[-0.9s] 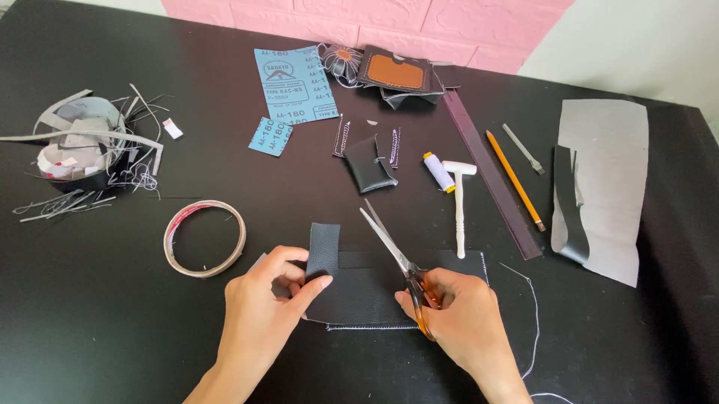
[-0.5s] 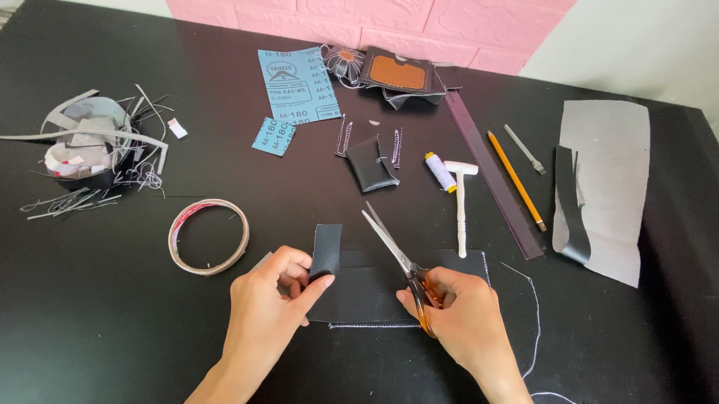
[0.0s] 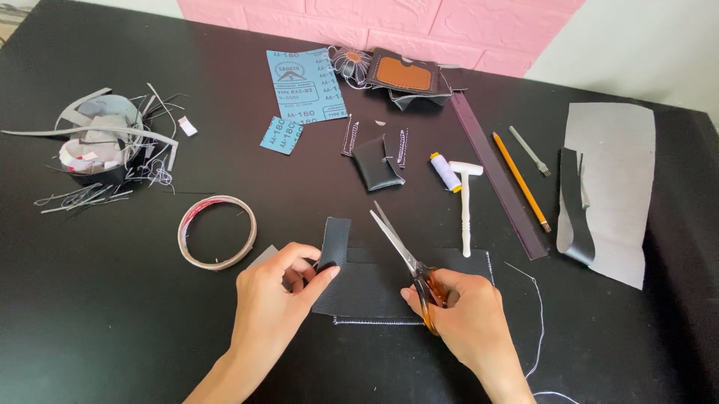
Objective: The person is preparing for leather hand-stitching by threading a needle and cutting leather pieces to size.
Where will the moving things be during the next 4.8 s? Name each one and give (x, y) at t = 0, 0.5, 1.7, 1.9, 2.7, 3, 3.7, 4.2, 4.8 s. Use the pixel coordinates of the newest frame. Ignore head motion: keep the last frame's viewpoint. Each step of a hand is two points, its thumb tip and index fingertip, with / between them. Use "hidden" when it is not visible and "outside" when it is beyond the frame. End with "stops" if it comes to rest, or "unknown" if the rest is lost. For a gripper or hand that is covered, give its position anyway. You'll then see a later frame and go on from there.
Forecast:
orange-handled scissors: (417, 269) (417, 270) (416, 293) (373, 322) (336, 325) (264, 323) (244, 310) (233, 308) (320, 265)
black leather piece: (333, 248) (331, 249) (298, 277) (310, 285) (287, 312) (218, 311) (156, 309) (163, 320) (235, 333)
left hand: (334, 272)/(321, 268) (334, 276)/(323, 270) (276, 242)/(289, 231) (305, 272)/(291, 240) (290, 291)/(277, 280) (220, 288)/(213, 271) (158, 286)/(155, 274) (173, 299)/(178, 288) (228, 311)/(249, 282)
right hand: (403, 291)/(415, 300) (404, 292)/(417, 301) (426, 306)/(383, 303) (403, 367)/(361, 362) (327, 371)/(347, 374) (238, 366)/(302, 374) (231, 338)/(253, 370) (220, 331)/(236, 372) (279, 309)/(289, 312)

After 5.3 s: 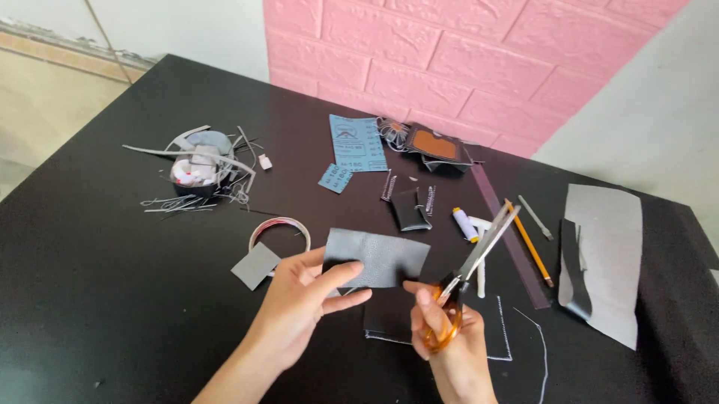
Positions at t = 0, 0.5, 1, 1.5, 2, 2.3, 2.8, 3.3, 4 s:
orange-handled scissors: (462, 278) (428, 307) (408, 315) (403, 318) (376, 320) (349, 308) (314, 307) (363, 373) (396, 384)
black leather piece: (375, 259) (362, 226) (367, 252) (359, 256) (330, 257) (303, 266) (250, 274) (273, 286) (420, 331)
left hand: (361, 269)/(371, 256) (348, 228)/(298, 210) (362, 266)/(357, 247) (352, 269)/(350, 250) (326, 272)/(325, 253) (300, 279)/(304, 260) (255, 281)/(269, 272) (264, 288)/(274, 289) (395, 338)/(389, 321)
right hand: (420, 293)/(403, 290) (450, 316)/(374, 327) (411, 333)/(366, 345) (405, 339)/(367, 360) (370, 350)/(348, 369) (345, 334)/(323, 362) (306, 320)/(300, 369) (389, 391)/(400, 361) (443, 347)/(440, 344)

